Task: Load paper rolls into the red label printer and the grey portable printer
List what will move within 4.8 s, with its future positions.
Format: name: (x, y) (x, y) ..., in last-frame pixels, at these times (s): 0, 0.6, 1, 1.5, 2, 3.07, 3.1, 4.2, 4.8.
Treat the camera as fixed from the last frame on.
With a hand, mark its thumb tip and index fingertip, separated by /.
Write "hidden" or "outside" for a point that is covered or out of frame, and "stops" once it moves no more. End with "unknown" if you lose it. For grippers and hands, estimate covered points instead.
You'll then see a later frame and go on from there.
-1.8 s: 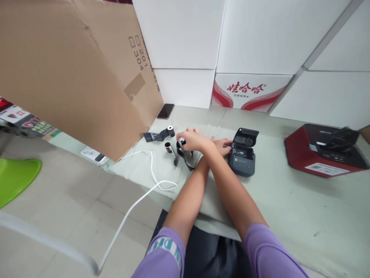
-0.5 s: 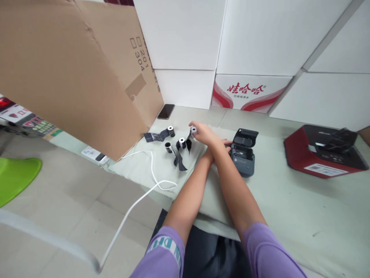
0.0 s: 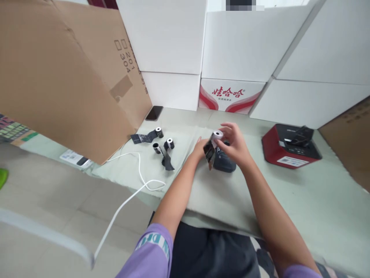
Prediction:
white paper roll with dark tail: (216, 137) (231, 143) (226, 148) (234, 146) (239, 139) (226, 150) (226, 150) hidden hidden
left hand: (216, 146)/(219, 141) (214, 142)/(216, 138) (212, 142)/(217, 138) (212, 142)/(217, 138) (213, 142)/(217, 138) (214, 139)/(218, 139) (215, 138)/(219, 138) (222, 149)/(225, 142) (222, 150)/(223, 140)
right hand: (215, 140)/(220, 126) (231, 143)/(232, 136) (225, 150)/(227, 145) (244, 141)/(239, 135) (237, 143)/(240, 134) (236, 135)/(234, 130) (236, 135)/(233, 132) (230, 147)/(231, 141) (213, 163)/(235, 152)

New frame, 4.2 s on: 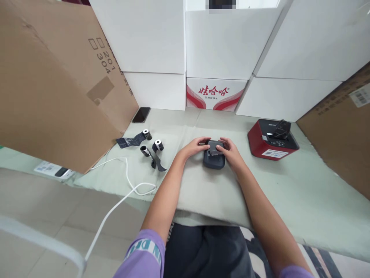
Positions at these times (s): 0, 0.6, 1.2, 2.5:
grey portable printer: (214, 154) (214, 152) (239, 133) (239, 134)
left hand: (210, 147)/(213, 139) (210, 147)/(211, 138) (211, 143)/(211, 138) (266, 134)/(259, 131)
right hand: (217, 145)/(219, 138) (203, 161)/(223, 149) (229, 137)/(250, 128) (261, 146)/(308, 138)

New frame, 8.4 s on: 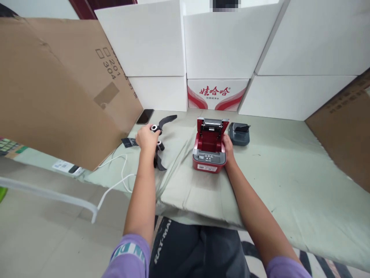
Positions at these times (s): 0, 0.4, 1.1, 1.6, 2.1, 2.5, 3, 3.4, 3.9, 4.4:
black paper roll with white end: (160, 145) (160, 145) (160, 144) (165, 126) (194, 124) (182, 125) (199, 126) (210, 143) (210, 144) (211, 146)
black paper roll with white end: (154, 129) (157, 135) (159, 138) stops
left hand: (160, 131)/(156, 127) (161, 133)/(155, 133) (161, 143)/(159, 138) (168, 126)/(164, 122) (185, 119)/(192, 119) (178, 129)/(185, 123) (189, 128)/(192, 125) (206, 142)/(206, 136) (207, 141)/(207, 138) (206, 144)/(205, 141)

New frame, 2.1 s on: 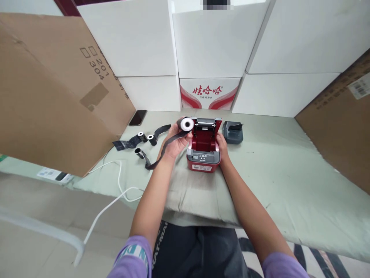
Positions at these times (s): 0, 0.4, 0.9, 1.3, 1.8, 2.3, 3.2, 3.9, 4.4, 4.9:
black paper roll with white end: (186, 124) (174, 125) (190, 126) (203, 143) (203, 144) (205, 146) (205, 149) hidden hidden hidden
left hand: (177, 119)/(184, 119) (171, 129)/(178, 123) (182, 128)/(185, 126) (200, 142)/(200, 136) (201, 141)/(201, 138) (200, 144)/(199, 141) (204, 152)/(204, 151) (191, 143)/(195, 127) (193, 144)/(194, 128) unknown
right hand: (217, 134)/(213, 131) (217, 134)/(212, 132) (217, 134)/(212, 131) (217, 134)/(212, 131) (217, 134)/(212, 131) (217, 134)/(213, 131) (225, 132)/(219, 127) (215, 145)/(215, 128) (214, 145)/(214, 128) (206, 169)/(216, 144)

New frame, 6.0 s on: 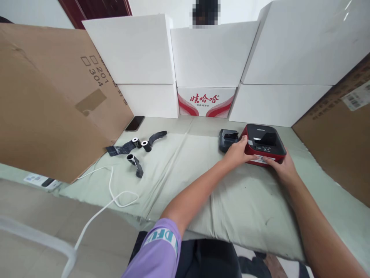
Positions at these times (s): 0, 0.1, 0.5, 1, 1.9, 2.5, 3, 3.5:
grey portable printer: (228, 140) (228, 140) (228, 140) (225, 138) (200, 150) (198, 151) stops
left hand: (260, 158)/(250, 133) (261, 158)/(251, 133) (228, 160)/(230, 153) (197, 153)/(199, 152) (190, 148)/(194, 141) (189, 148)/(192, 145) (184, 157)/(194, 147) (185, 154)/(193, 148)
right hand: (261, 157)/(271, 142) (261, 156)/(270, 142) (261, 154)/(273, 142) (215, 145)/(236, 134) (190, 158)/(211, 140) (188, 160)/(209, 141) (197, 152)/(212, 140) (206, 150)/(212, 140)

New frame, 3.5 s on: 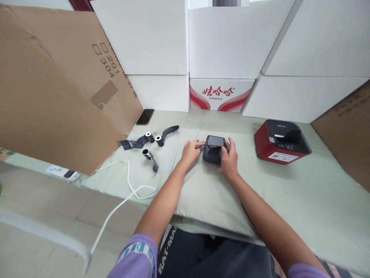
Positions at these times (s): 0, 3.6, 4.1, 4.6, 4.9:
paper roll with streaked black tail: (149, 137) (149, 137) (146, 130) (206, 141) (229, 141)
right hand: (223, 147)/(228, 137) (163, 134)/(159, 130) (147, 133)/(140, 130) (212, 147)/(206, 140) (222, 143)/(231, 134)

